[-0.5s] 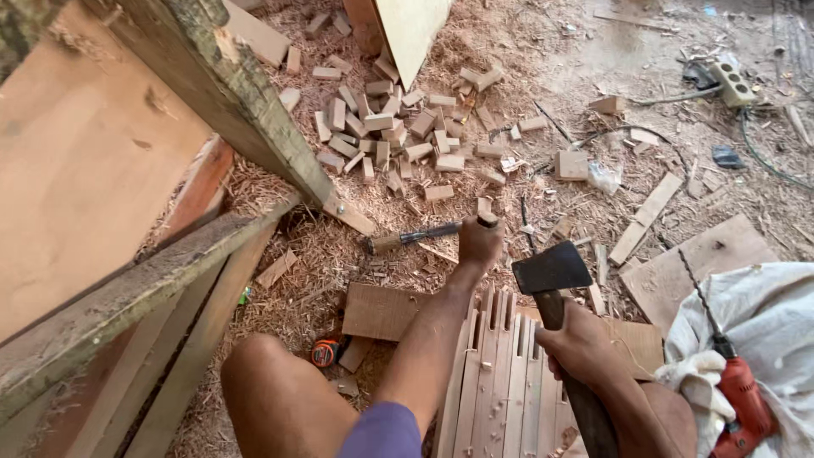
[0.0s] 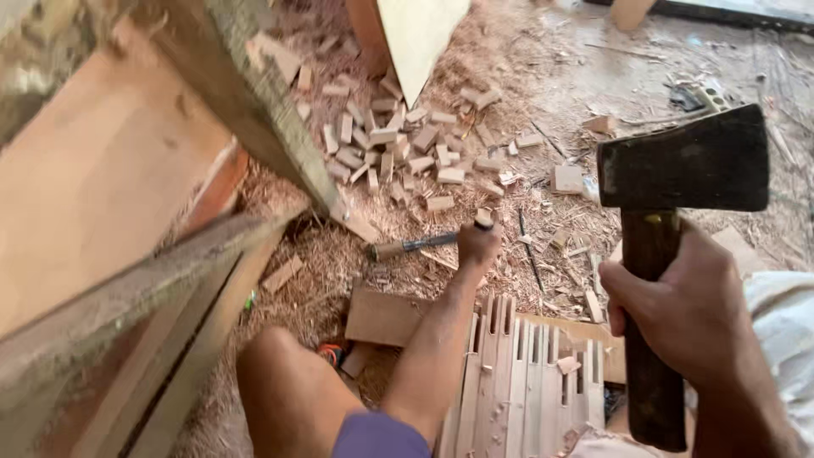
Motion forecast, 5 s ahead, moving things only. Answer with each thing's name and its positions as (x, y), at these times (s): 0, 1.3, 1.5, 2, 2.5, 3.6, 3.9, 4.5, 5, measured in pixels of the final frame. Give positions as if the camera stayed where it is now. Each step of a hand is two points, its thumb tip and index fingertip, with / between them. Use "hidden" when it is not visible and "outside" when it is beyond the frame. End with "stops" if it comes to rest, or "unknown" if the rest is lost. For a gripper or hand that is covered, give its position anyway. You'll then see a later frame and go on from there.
hatchet with dark head and wooden handle: (661, 248) (543, 434) (540, 430) (568, 362) (550, 295) (581, 384) (510, 308) (505, 275) (549, 436)
wood chisel with round wooden handle: (482, 232) (481, 250) (479, 232) (481, 234) (481, 269) (472, 297) (474, 283) (475, 257) (477, 237)
left hand: (498, 219)/(500, 233) (495, 224)/(497, 238) (494, 219)/(496, 230) (498, 225)/(498, 235) (494, 236)/(492, 251) (492, 275)/(487, 292) (503, 282)/(497, 292) (496, 269)/(498, 274) (497, 222)/(496, 233)
right hand: (603, 257)/(625, 266) (522, 457)/(530, 453) (519, 447)/(528, 441) (541, 369)/(556, 363) (531, 306)/(536, 304) (550, 399)/(569, 392) (516, 326)/(526, 312) (505, 289)/(515, 267) outside/(531, 451)

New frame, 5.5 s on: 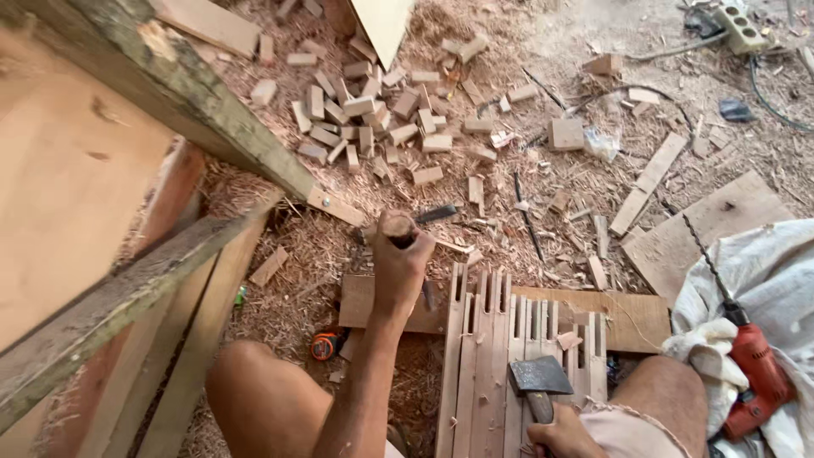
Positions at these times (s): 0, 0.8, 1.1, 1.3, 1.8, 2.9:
hatchet with dark head and wooden handle: (542, 402) (538, 393) (547, 385) (547, 414) (542, 438) (514, 434)
wood chisel with round wooden handle: (408, 252) (458, 357) (455, 347) (456, 345) (458, 341) (466, 336)
left hand: (429, 236)/(422, 239) (479, 366)/(476, 359) (473, 352)/(472, 347) (473, 351)/(473, 349) (473, 346)/(469, 344) (466, 358)/(477, 353)
right hand: (524, 431)/(533, 431) (526, 421)/(534, 413) (528, 412)/(538, 399) (536, 419)/(543, 386) (503, 442)/(500, 432) (535, 432)/(529, 423)

